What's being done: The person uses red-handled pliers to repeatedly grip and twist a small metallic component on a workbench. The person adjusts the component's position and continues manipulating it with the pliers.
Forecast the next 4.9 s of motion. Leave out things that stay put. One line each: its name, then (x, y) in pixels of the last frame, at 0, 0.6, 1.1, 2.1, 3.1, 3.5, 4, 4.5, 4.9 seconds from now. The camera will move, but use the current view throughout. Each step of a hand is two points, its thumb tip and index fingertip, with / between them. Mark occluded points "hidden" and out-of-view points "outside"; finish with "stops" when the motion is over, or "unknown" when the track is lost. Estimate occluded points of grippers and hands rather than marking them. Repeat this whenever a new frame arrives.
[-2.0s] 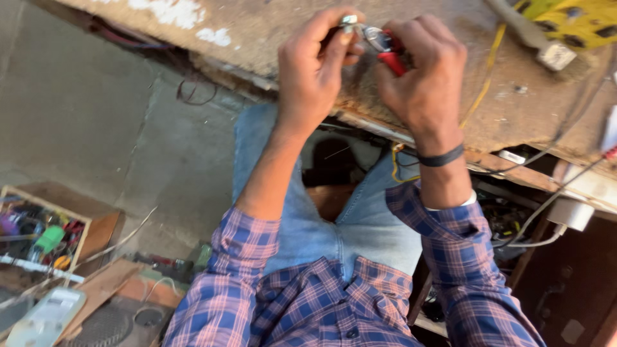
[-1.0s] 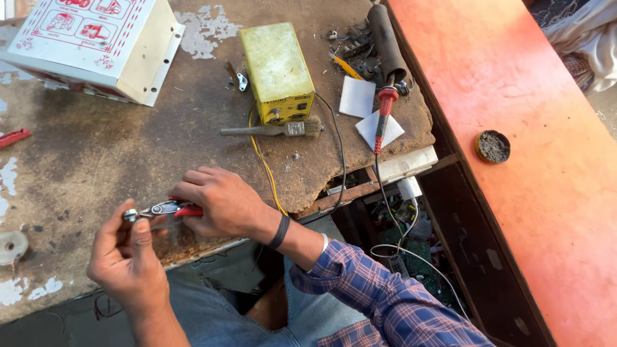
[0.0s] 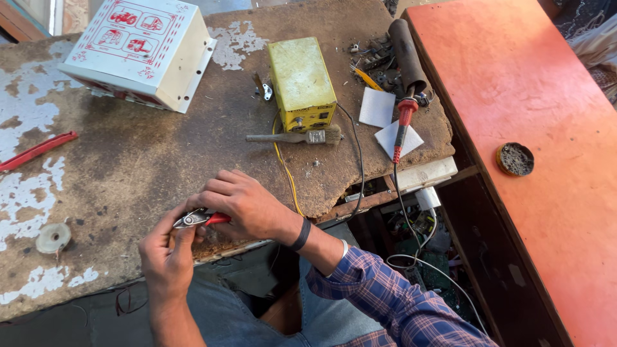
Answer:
small red-handled cutting pliers: (207, 218) (210, 214) (210, 215) (205, 204) (214, 201) stops
small metallic component: (178, 224) (181, 218) (182, 221) (178, 209) (187, 206) stops
left hand: (194, 219)/(194, 202) (196, 218)/(186, 205) (197, 219)/(185, 210) (184, 212)/(174, 196) (191, 211)/(178, 202) stops
right hand: (211, 228)/(190, 202) (213, 224)/(194, 199) (212, 227)/(196, 202) (217, 213)/(202, 186) (224, 209)/(198, 189) (218, 207)/(204, 192) (221, 209)/(188, 186) (220, 208)/(186, 183) (222, 208)/(191, 187)

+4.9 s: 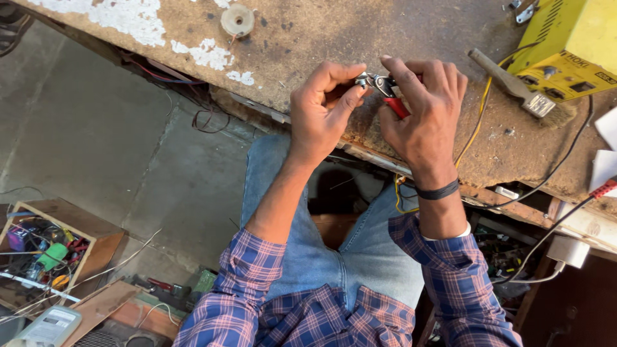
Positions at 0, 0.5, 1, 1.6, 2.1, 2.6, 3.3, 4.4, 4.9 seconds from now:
right hand: (390, 106)/(388, 63) (393, 103)/(391, 52) (395, 103)/(394, 49) (392, 105)/(389, 65) (393, 103)/(392, 51) (393, 107)/(392, 54) (394, 103)/(387, 73) (395, 106)/(388, 60) (391, 103)/(388, 67)

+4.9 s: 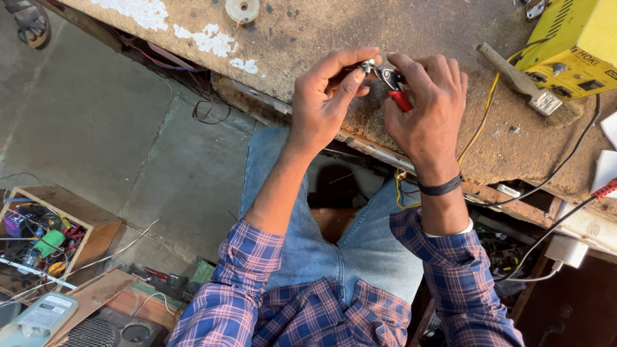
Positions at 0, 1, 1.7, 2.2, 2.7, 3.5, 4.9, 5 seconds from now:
small red-handled cutting pliers: (396, 87) (398, 88) (416, 89) (425, 87) (427, 84) (429, 82) (424, 70) (438, 72)
small metallic component: (367, 66) (366, 66) (382, 78) (393, 79) (395, 82) (402, 78) (380, 72) (381, 72)
left hand: (361, 72)/(372, 51) (359, 71)/(370, 51) (377, 86)/(375, 70) (384, 99)/(384, 81) (389, 100)/(387, 82) (386, 83)/(387, 83) (386, 84)/(383, 72) (385, 80)/(382, 71)
right hand: (397, 98)/(396, 60) (398, 95)/(393, 72) (399, 83)/(402, 57) (405, 74)/(411, 59) (399, 80)/(397, 67) (407, 78)/(412, 60) (408, 85)/(435, 61) (417, 68)/(439, 55)

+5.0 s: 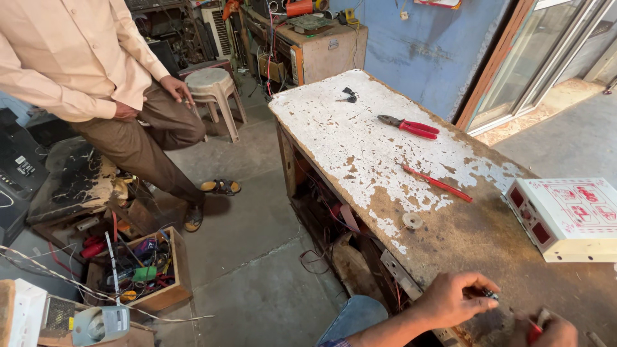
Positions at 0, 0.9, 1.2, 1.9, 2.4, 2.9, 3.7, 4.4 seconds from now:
small red-handled cutting pliers: (538, 327) (529, 327) (523, 326) (513, 319) (509, 320) (509, 322) (523, 331) (509, 324)
left hand: (494, 304)/(491, 296) (494, 308)/(492, 295) (497, 311)/(494, 295) (491, 295)/(497, 282) (493, 299)/(497, 286) (491, 301)/(496, 290) (490, 305)/(497, 292) (492, 306)/(492, 293)
right hand: (518, 312)/(540, 314) (509, 306)/(530, 316) (508, 318)/(528, 324) (501, 314)/(527, 296) (501, 327)/(526, 296) (498, 321)/(518, 299) (517, 338)/(524, 298) (506, 332)/(517, 301)

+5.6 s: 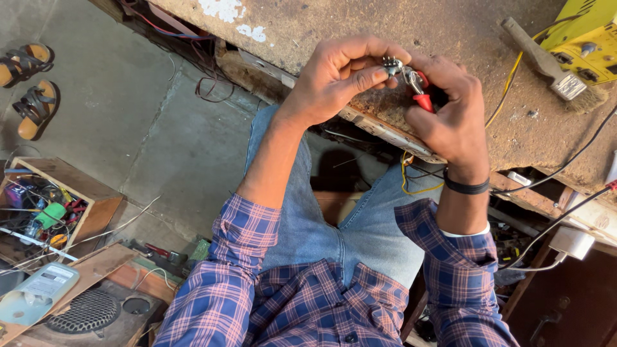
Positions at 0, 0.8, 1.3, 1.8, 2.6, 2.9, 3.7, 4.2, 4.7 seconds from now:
small red-handled cutting pliers: (420, 90) (434, 87) hidden hidden (460, 69) (449, 74) (410, 77) stops
small metallic component: (391, 66) (397, 74) (415, 85) (411, 79) (401, 67) (405, 62) (380, 44) (382, 48) (382, 49)
left hand: (384, 75)/(399, 55) (391, 81)/(398, 59) (399, 101)/(408, 83) (403, 99)/(410, 80) (397, 80)/(407, 66) (402, 77)/(413, 61) (378, 53)/(387, 34) (379, 58)/(386, 40) (380, 58)/(386, 41)
right hand: (417, 105)/(406, 60) (407, 87)/(417, 90) unknown

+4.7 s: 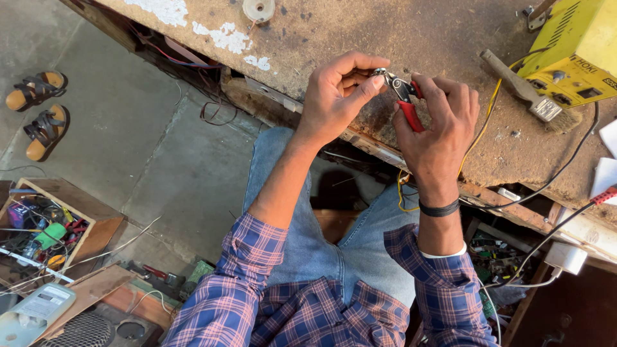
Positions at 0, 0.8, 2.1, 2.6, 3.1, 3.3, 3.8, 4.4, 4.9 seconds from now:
small red-handled cutting pliers: (407, 98) (406, 100) hidden hidden hidden (422, 104) (408, 99) stops
small metallic component: (380, 73) (377, 75) hidden hidden hidden (398, 79) (386, 75) stops
left hand: (378, 81)/(384, 66) (376, 83)/(388, 66) (396, 106)/(404, 91) (401, 103)/(404, 100) (413, 83)/(420, 71) (390, 76)/(406, 67) (379, 73)/(389, 68) stops

